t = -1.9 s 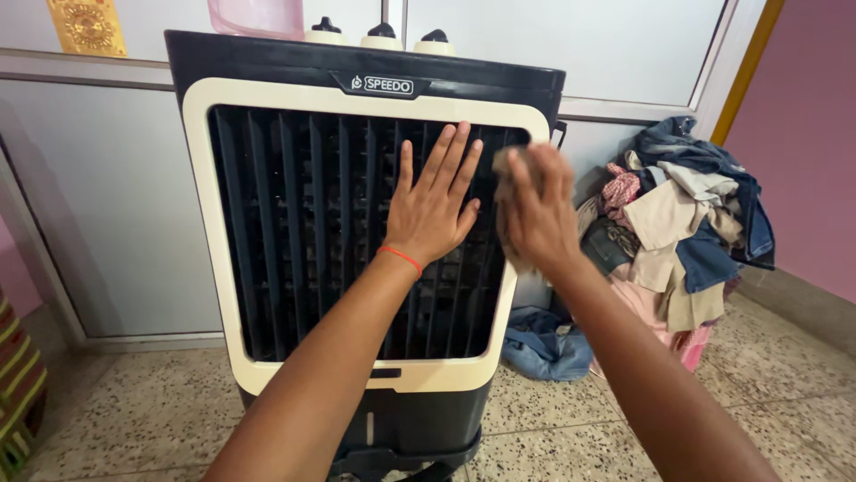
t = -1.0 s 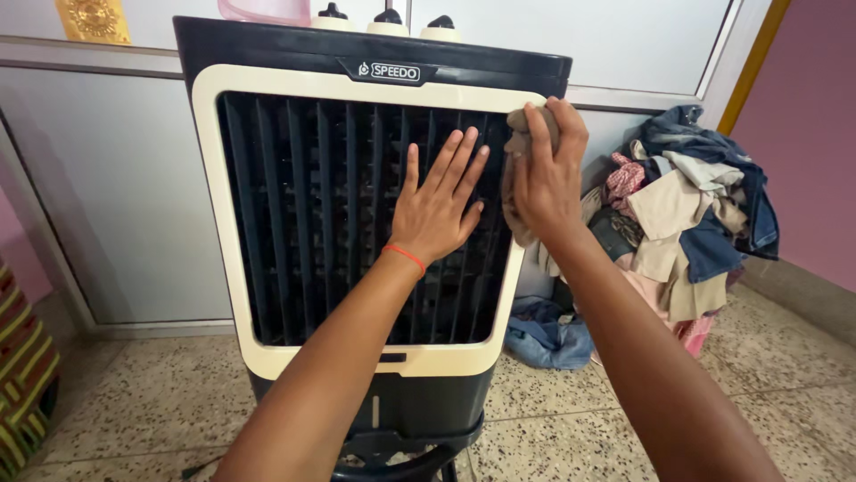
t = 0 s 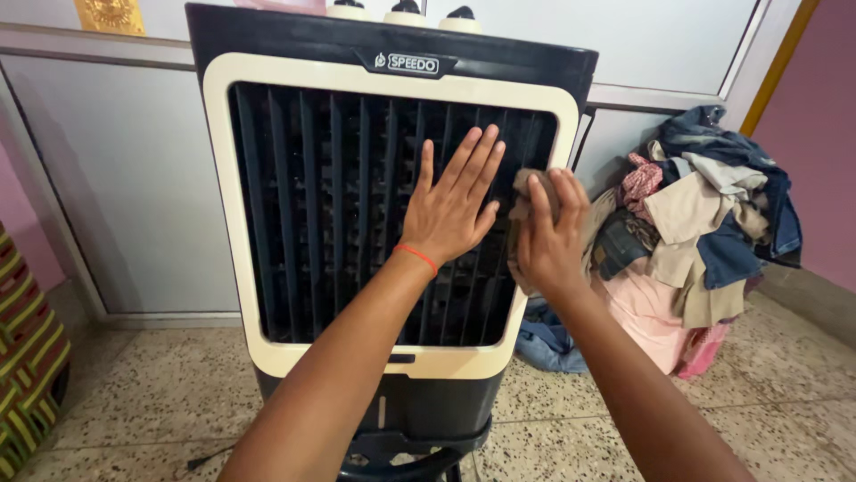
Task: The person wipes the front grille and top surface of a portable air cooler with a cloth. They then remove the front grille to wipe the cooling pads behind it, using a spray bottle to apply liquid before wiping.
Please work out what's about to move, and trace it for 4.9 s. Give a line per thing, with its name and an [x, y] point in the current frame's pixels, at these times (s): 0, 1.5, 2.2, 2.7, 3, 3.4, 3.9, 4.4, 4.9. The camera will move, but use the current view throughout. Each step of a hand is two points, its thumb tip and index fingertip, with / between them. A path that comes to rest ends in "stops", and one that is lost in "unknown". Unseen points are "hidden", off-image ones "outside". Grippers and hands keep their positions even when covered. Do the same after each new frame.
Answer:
brown cleaning cloth: [522, 221] [523, 224] [518, 240] [530, 183] [520, 224] [540, 159] [515, 235] [534, 200] [518, 245]
left hand: [496, 205]/[499, 143] [497, 210]/[495, 146] [496, 209]/[495, 147] [494, 208]/[500, 150] [495, 210]/[499, 151] [492, 213]/[499, 153] [491, 215]/[497, 155] [492, 217]/[511, 163] [490, 217]/[506, 163]
right hand: [528, 218]/[534, 177] [530, 220]/[534, 179] [522, 235]/[526, 199] [535, 171]/[542, 128] [524, 222]/[530, 182] [541, 157]/[552, 109] [519, 235]/[522, 199] [540, 190]/[541, 153] [522, 247]/[525, 212]

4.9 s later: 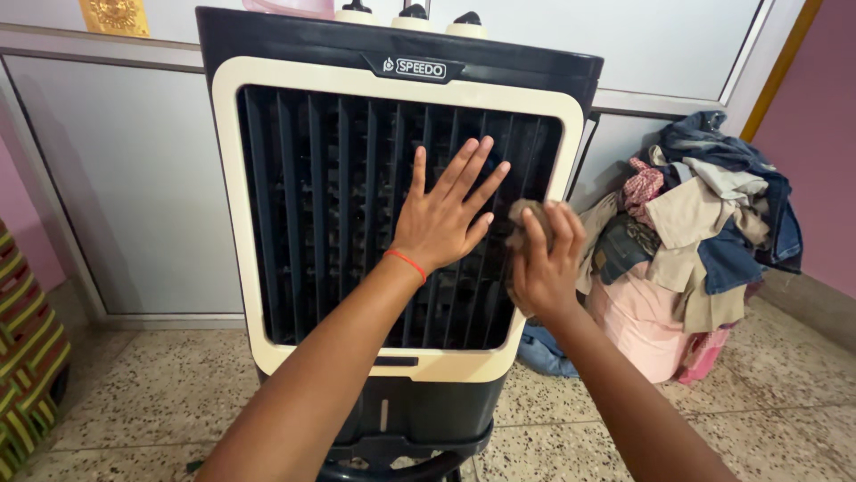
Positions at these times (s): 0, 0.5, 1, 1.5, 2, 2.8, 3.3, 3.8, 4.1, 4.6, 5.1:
brown cleaning cloth: [519, 244] [533, 176] [510, 248] [519, 199] [528, 191] [521, 205] [510, 250] [527, 198] [511, 227] [521, 193] [503, 251]
left hand: [492, 216]/[507, 163] [491, 217]/[505, 165] [489, 238]/[495, 183] [486, 243]/[492, 189] [487, 244]/[493, 190] [485, 246]/[491, 192] [484, 247]/[488, 195] [481, 256]/[487, 205] stops
right hand: [523, 246]/[526, 211] [536, 173]/[542, 135] [510, 273]/[512, 231] [526, 226]/[522, 183] [538, 206]/[529, 163] [534, 215]/[528, 174] [499, 294]/[508, 242] [537, 210]/[532, 163] [513, 250]/[508, 216] [531, 214]/[522, 174] [511, 275]/[500, 242]

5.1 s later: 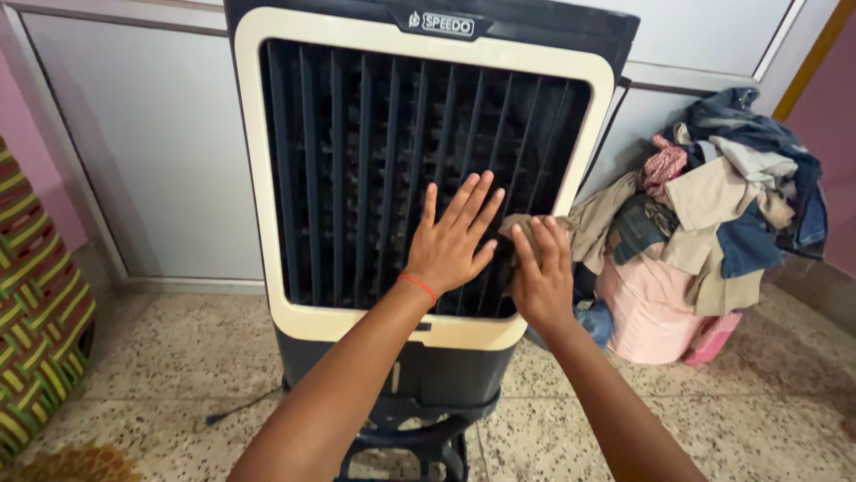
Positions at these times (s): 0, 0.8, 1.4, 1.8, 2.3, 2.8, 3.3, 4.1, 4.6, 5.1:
brown cleaning cloth: [519, 236] [517, 251] [524, 222] [514, 249] [516, 170] [496, 251] [514, 171] [526, 199] [507, 232] [525, 140]
left hand: [494, 242]/[499, 189] [488, 241]/[492, 192] [484, 243]/[490, 197] [484, 243]/[489, 193] [487, 203]/[491, 147] [484, 216]/[484, 147] [471, 177]/[467, 109] [476, 114]/[473, 35] [468, 125]/[468, 45] [463, 125]/[467, 46]
right hand: [525, 260]/[517, 227] [521, 273]/[514, 246] [528, 241]/[523, 210] [525, 276]/[514, 242] [523, 178]/[531, 129] [502, 249]/[508, 213] [527, 159]/[533, 117] [506, 147]/[495, 107] [485, 228]/[480, 180] [475, 123]/[520, 52]

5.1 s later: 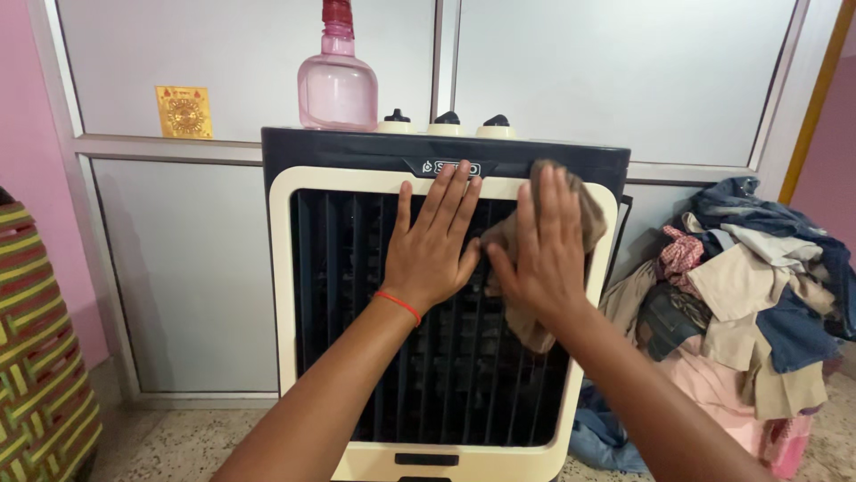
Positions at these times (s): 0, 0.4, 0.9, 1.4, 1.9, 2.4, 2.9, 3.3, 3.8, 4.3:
brown cleaning cloth: [538, 254] [532, 306] [521, 307] [503, 235] [480, 224] [498, 232] [482, 235] [504, 230] [453, 228] [521, 253]
left hand: [478, 240]/[476, 178] [475, 242]/[477, 179] [469, 247]/[474, 186] [420, 199]/[401, 130] [414, 208]/[398, 137] [410, 218]/[396, 149] [414, 219]/[401, 153] [414, 222]/[400, 157] [419, 220]/[397, 155] [412, 220]/[398, 156]
right hand: [489, 240]/[524, 182] [508, 298]/[508, 246] [500, 288]/[513, 239] [490, 199]/[505, 147] [467, 184]/[464, 134] [496, 182]/[505, 138] [457, 181]/[468, 138] [499, 191]/[505, 143] [420, 206]/[424, 153] [534, 191]/[552, 147]

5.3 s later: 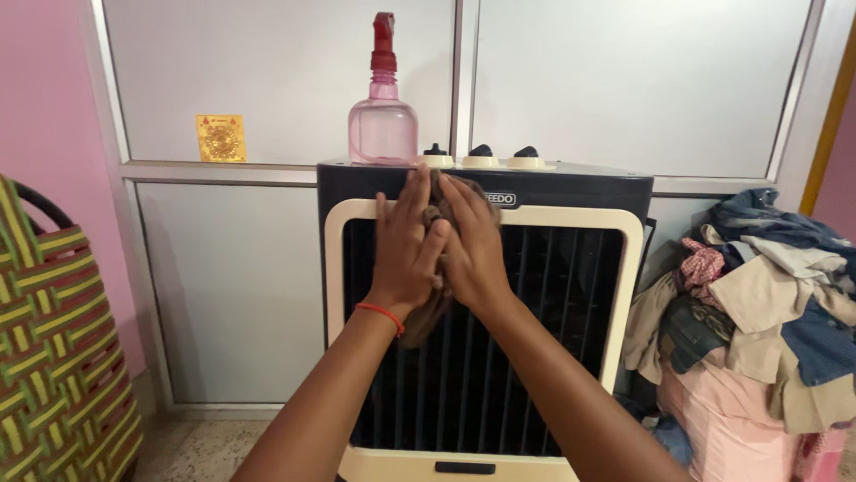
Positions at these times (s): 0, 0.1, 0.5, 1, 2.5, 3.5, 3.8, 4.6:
brown cleaning cloth: [439, 248] [439, 258] [406, 198] [450, 186] [370, 221] [632, 212] [627, 212] [618, 216]
left hand: [457, 230]/[428, 167] [460, 231]/[431, 163] [423, 221]/[447, 171] [467, 224]/[490, 167] [360, 174]/[315, 124] [466, 217]/[442, 161] [460, 218]/[437, 163] [444, 210]/[421, 156]
right hand: [445, 221]/[447, 177] [464, 204]/[442, 167] [503, 172]/[524, 125] [517, 197]/[550, 151] [374, 142]/[432, 94] [622, 180]/[630, 151] [623, 178]/[627, 154] [615, 177]/[629, 156]

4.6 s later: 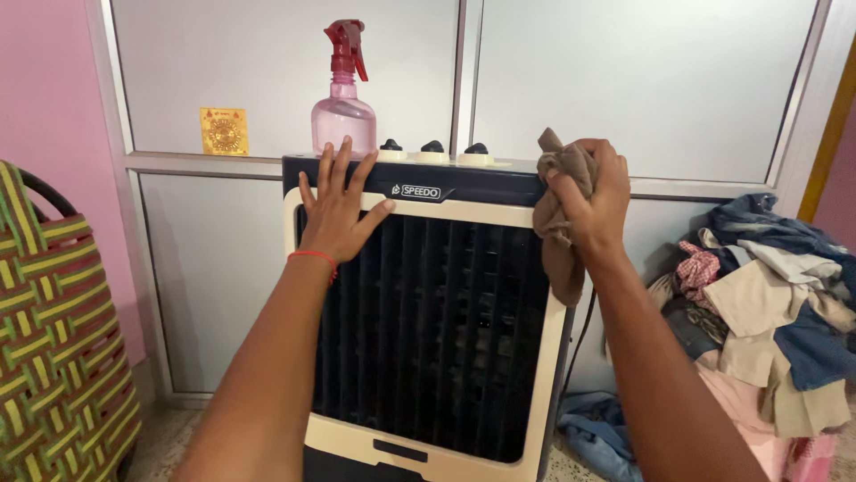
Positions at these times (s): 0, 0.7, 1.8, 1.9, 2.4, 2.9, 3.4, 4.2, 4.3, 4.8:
brown cleaning cloth: [560, 214] [554, 234] [452, 468] outside outside outside outside outside outside [521, 346]
pink spray bottle with red trigger: [344, 107] [344, 119] [402, 421] [386, 454] outside outside outside hidden hidden hidden
navy and cream portable air cooler: [425, 329] [429, 333] [423, 449] stops
left hand: [395, 204]/[374, 150] [372, 159]/[309, 126] outside/[378, 395] outside/[374, 434] outside outside outside outside outside/[276, 456] [452, 371]/[395, 315]
right hand: [555, 175]/[573, 154] [539, 186]/[564, 166] [410, 406]/[411, 378] [391, 443]/[396, 424] outside outside outside outside outside [534, 313]/[545, 285]

